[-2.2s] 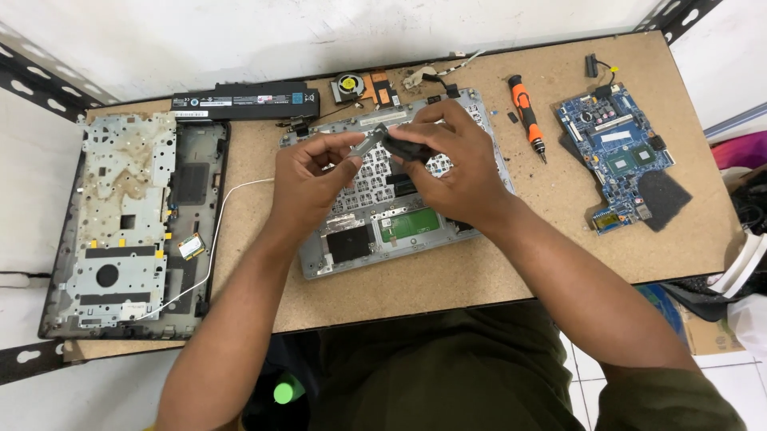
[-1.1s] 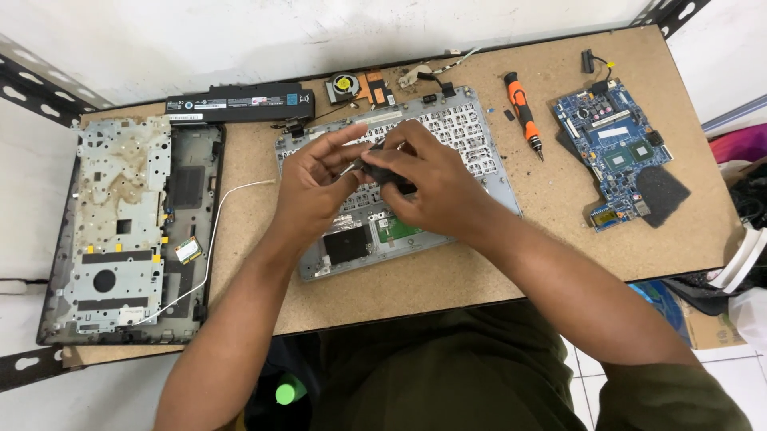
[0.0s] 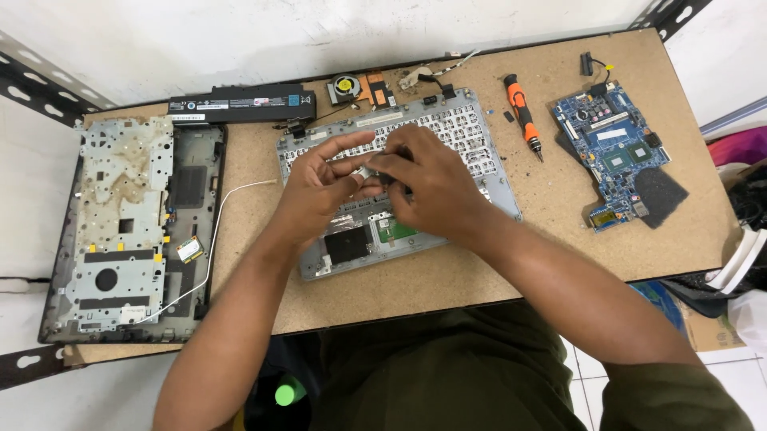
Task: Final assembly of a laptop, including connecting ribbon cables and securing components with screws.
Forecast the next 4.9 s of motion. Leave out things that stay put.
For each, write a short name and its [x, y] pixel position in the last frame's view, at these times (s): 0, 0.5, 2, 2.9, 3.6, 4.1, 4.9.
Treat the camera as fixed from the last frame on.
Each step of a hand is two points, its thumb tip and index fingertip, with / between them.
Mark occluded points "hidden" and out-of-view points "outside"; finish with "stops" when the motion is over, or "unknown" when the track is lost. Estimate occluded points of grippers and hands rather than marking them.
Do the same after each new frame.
thin silver metal bracket: [366, 171] [376, 170] [402, 157] [377, 126] [374, 151] [386, 134] [383, 154]
folded black abrasive pad: [391, 175] [399, 157] [417, 135] [415, 130] [400, 142] [398, 155] [401, 150]
left hand: [362, 181]/[370, 133] [365, 184]/[374, 126] [387, 180]/[394, 181] [370, 158]/[370, 147] [374, 165]/[372, 154] [381, 172]/[378, 154] [381, 170]/[380, 133]
right hand: [393, 172]/[370, 165] [408, 158]/[373, 146] [400, 142]/[407, 117] [405, 138]/[410, 112] [393, 162]/[401, 131] [386, 172]/[391, 147] [388, 164]/[393, 135]

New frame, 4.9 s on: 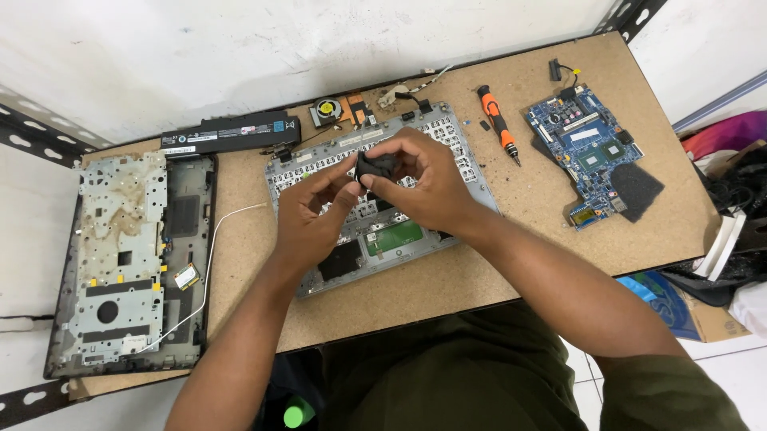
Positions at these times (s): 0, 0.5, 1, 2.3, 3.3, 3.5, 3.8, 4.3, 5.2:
thin silver metal bracket: [358, 171] [372, 161] [381, 152] [338, 162] [359, 149] [358, 177] [358, 167] [355, 173] [360, 175]
folded black abrasive pad: [375, 166] [389, 165] [402, 153] [379, 186] [374, 164] [378, 154] [391, 143] [374, 157] [383, 160]
left hand: [357, 187]/[354, 152] [363, 191]/[357, 160] [361, 190]/[357, 170] [352, 181]/[348, 172] [358, 193]/[356, 161] stops
right hand: [363, 181]/[366, 153] [356, 179]/[360, 163] [374, 157]/[390, 155] [359, 204]/[359, 187] [361, 178]/[371, 147] [364, 169]/[378, 140] [373, 154]/[386, 126] [365, 175]/[380, 127] [376, 155]/[367, 157]

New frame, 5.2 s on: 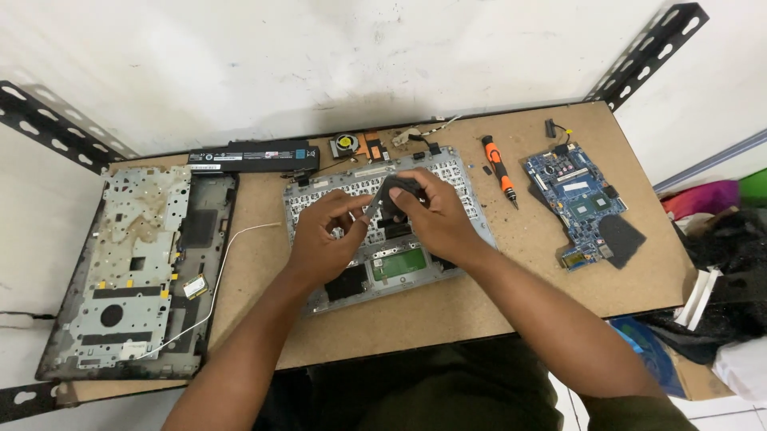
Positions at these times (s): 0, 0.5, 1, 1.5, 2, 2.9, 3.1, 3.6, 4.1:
thin silver metal bracket: [376, 204] [378, 191] [382, 184] [385, 191] [386, 192] [372, 174] [375, 176] [385, 184] [380, 201]
folded black abrasive pad: [399, 192] [406, 184] [416, 176] [417, 183] [420, 186] [430, 171] [413, 180] [403, 190] [406, 189]
left hand: [362, 218]/[372, 193] [364, 210]/[369, 188] [363, 206]/[366, 191] [364, 208]/[369, 194] [365, 207]/[369, 194] [352, 200]/[354, 186] [362, 203]/[361, 188] [373, 219]/[371, 196] [369, 218]/[374, 198]
right hand: [394, 186]/[384, 187] [394, 181]/[386, 181] [402, 181]/[403, 154] [405, 182]/[402, 170] [408, 183]/[406, 174] [415, 177]/[426, 158] [393, 194]/[412, 167] [387, 196]/[388, 180] [394, 189]/[394, 185]

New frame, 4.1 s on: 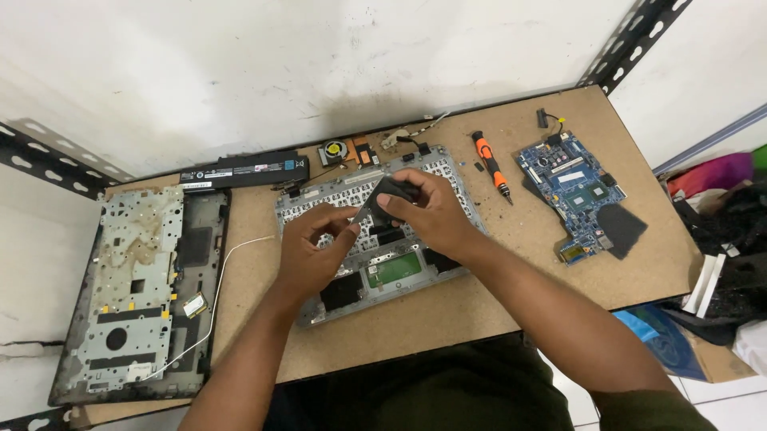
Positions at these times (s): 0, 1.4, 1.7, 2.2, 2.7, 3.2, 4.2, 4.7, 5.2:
thin silver metal bracket: [366, 208] [366, 196] [365, 200] [366, 201] [364, 199] [368, 194] stops
folded black abrasive pad: [391, 195] [408, 189] [405, 189] [402, 188] [400, 189] [392, 204] stops
left hand: [357, 227]/[360, 206] [346, 220]/[349, 201] [350, 222]/[352, 203] [352, 220]/[352, 207] [349, 214]/[348, 208] [355, 217]/[350, 213] [353, 218]/[352, 220] stops
right hand: [377, 196]/[379, 191] [386, 182]/[388, 194] [384, 187]/[390, 192] [382, 195]/[386, 190] [380, 196]/[385, 190] [370, 216]/[374, 198] [371, 212]/[378, 203] [376, 220]/[388, 204] [375, 217]/[387, 201]

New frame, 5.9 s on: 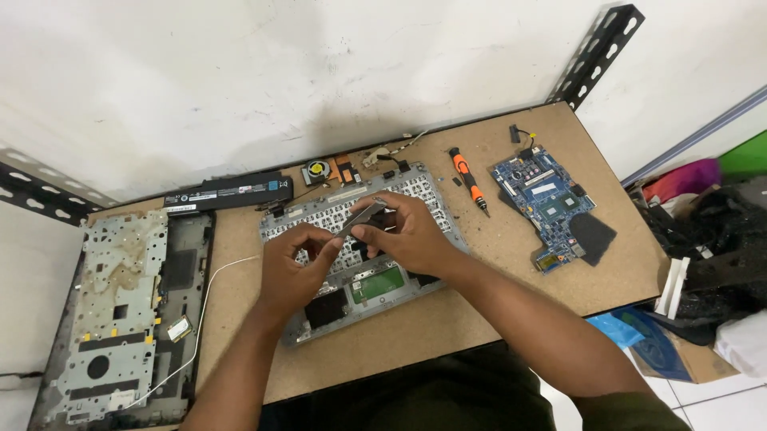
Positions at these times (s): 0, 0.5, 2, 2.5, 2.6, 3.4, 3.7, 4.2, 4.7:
thin silver metal bracket: [361, 218] [362, 220] [348, 213] [351, 217] [348, 214] [347, 217] [349, 217] [335, 209] [345, 213]
left hand: [341, 239]/[339, 242] [344, 244]/[342, 242] [327, 234]/[329, 229] [331, 236]/[329, 232] [329, 235]/[328, 233] [329, 235]/[326, 228] [324, 229]/[327, 224] [317, 230]/[311, 211] [320, 234]/[316, 214]
right hand: [356, 230]/[356, 209] [356, 230]/[357, 215] [352, 230]/[361, 204] [356, 228]/[365, 215] [353, 225]/[364, 211] [369, 211]/[372, 196] [369, 212]/[372, 195] [360, 215]/[361, 195] [362, 214]/[363, 177]

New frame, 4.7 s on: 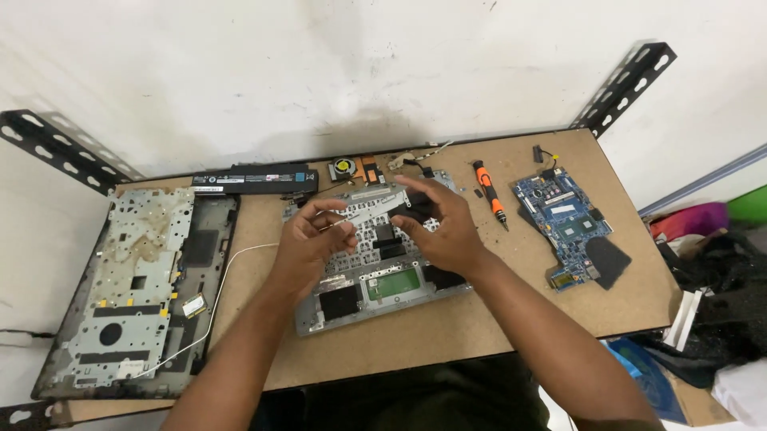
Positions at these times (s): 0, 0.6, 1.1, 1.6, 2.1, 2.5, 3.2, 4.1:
thin silver metal bracket: [375, 210] [363, 196] [368, 199] [371, 199] [374, 209] [378, 211] [380, 212] [386, 213]
left hand: [347, 227]/[344, 208] [340, 214]/[331, 202] [343, 214]/[336, 204] [342, 214]/[335, 206] [346, 218]/[341, 209] [352, 222]/[348, 213] [351, 224]/[349, 213] [361, 228]/[357, 222]
right hand: [393, 212]/[398, 176] [395, 216]/[408, 176] [396, 208]/[416, 193] [394, 215]/[412, 197] [396, 217]/[407, 201] [398, 214]/[409, 199] stops

